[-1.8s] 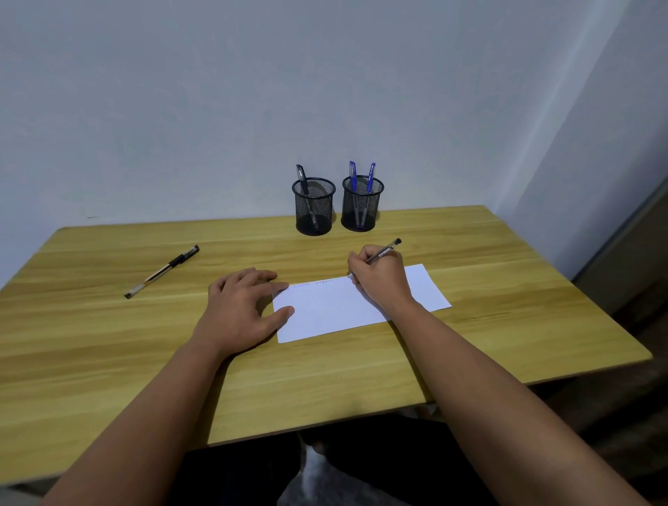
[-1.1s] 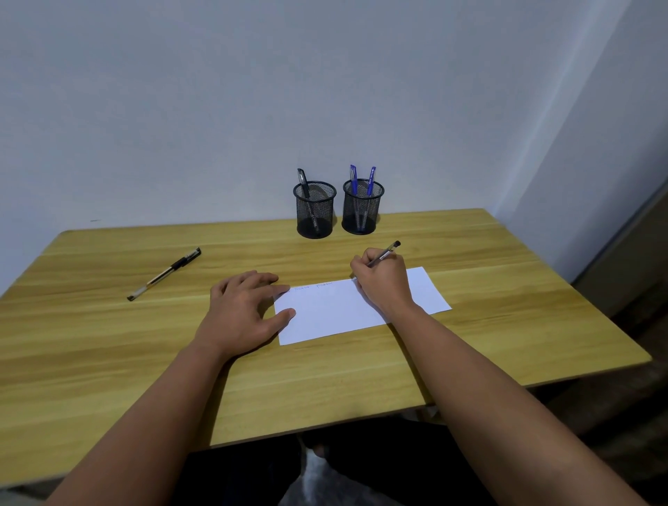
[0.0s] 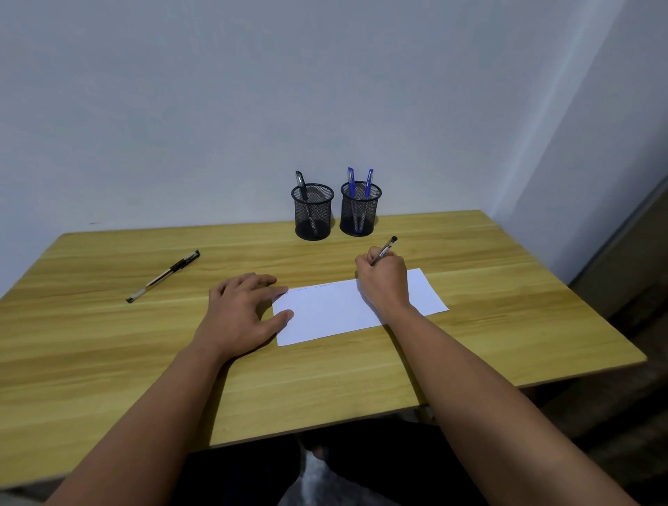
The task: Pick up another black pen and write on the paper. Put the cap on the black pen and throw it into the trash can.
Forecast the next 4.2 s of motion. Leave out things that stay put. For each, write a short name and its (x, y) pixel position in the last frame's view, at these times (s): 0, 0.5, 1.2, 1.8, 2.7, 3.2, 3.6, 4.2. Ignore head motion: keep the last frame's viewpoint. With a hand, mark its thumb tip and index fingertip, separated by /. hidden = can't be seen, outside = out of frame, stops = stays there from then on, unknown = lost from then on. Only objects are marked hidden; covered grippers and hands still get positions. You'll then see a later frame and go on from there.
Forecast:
black pen: (381, 254) (385, 249) (303, 270) (293, 272) (462, 258) (656, 426) hidden hidden
pen cap with black clip: hidden hidden (250, 282) (260, 265) (441, 238) (656, 403) hidden hidden
left hand: (288, 313)/(286, 291) (277, 297)/(277, 277) (237, 285)/(241, 283) (247, 262)/(252, 256) (421, 259)/(406, 238) (586, 345)/(556, 323) (588, 340)/(559, 311) (538, 309)/(514, 290)
right hand: (363, 264)/(372, 272) (351, 241)/(360, 258) (302, 268)/(300, 272) (301, 275)/(304, 272) (464, 268)/(460, 268) (657, 436)/(655, 436) (608, 476)/(632, 496) (636, 322)/(629, 336)

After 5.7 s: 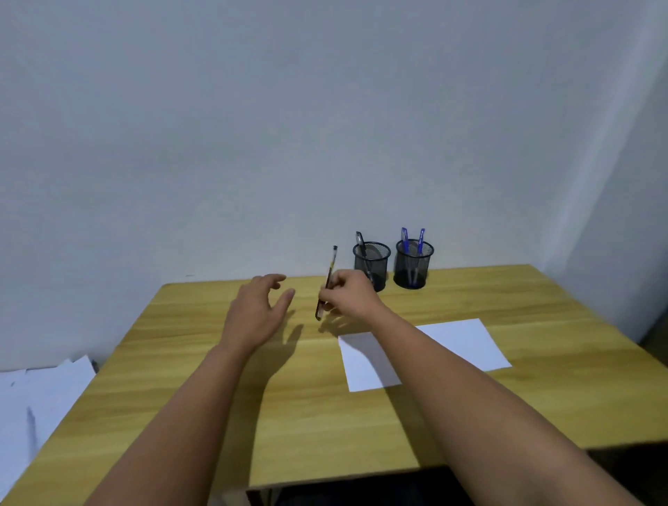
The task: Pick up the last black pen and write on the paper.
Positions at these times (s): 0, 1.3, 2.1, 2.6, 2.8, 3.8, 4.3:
black pen: (328, 282) (456, 300) (444, 318) (444, 317) (446, 317) (448, 316) (455, 314)
pen cap with black clip: (318, 313) (327, 333) (336, 335) stops
left hand: (292, 291)/(285, 281) (321, 336)/(314, 339) (360, 365)/(353, 337) stops
right hand: (324, 296)/(327, 295) (424, 299)/(426, 308) (415, 311)/(425, 333) (416, 315)/(426, 335) (416, 313)/(426, 335) (422, 314)/(436, 334) (421, 304)/(432, 330)

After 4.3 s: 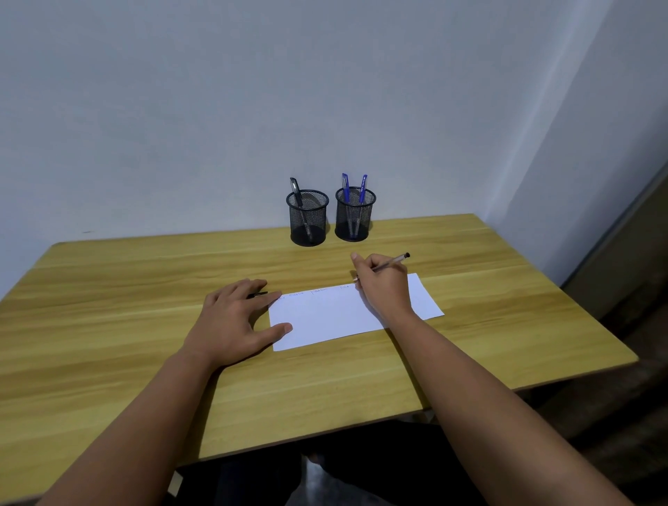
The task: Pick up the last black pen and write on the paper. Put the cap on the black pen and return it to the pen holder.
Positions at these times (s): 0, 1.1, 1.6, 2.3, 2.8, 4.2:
black pen: (383, 266) (377, 267) (384, 236) (319, 268) (310, 255) (306, 185)
pen cap with black clip: (260, 294) (260, 294) (260, 294) (255, 296) (268, 260) (302, 162)
left hand: (285, 326)/(279, 294) (285, 326)/(280, 294) (261, 298)/(263, 274) (255, 296)/(252, 293) (256, 262)/(258, 261) (322, 221)/(296, 198)
right hand: (354, 256)/(365, 284) (361, 269)/(374, 282) (358, 227)/(358, 242) (315, 268)/(315, 271) (315, 255)/(313, 256) (307, 192)/(312, 193)

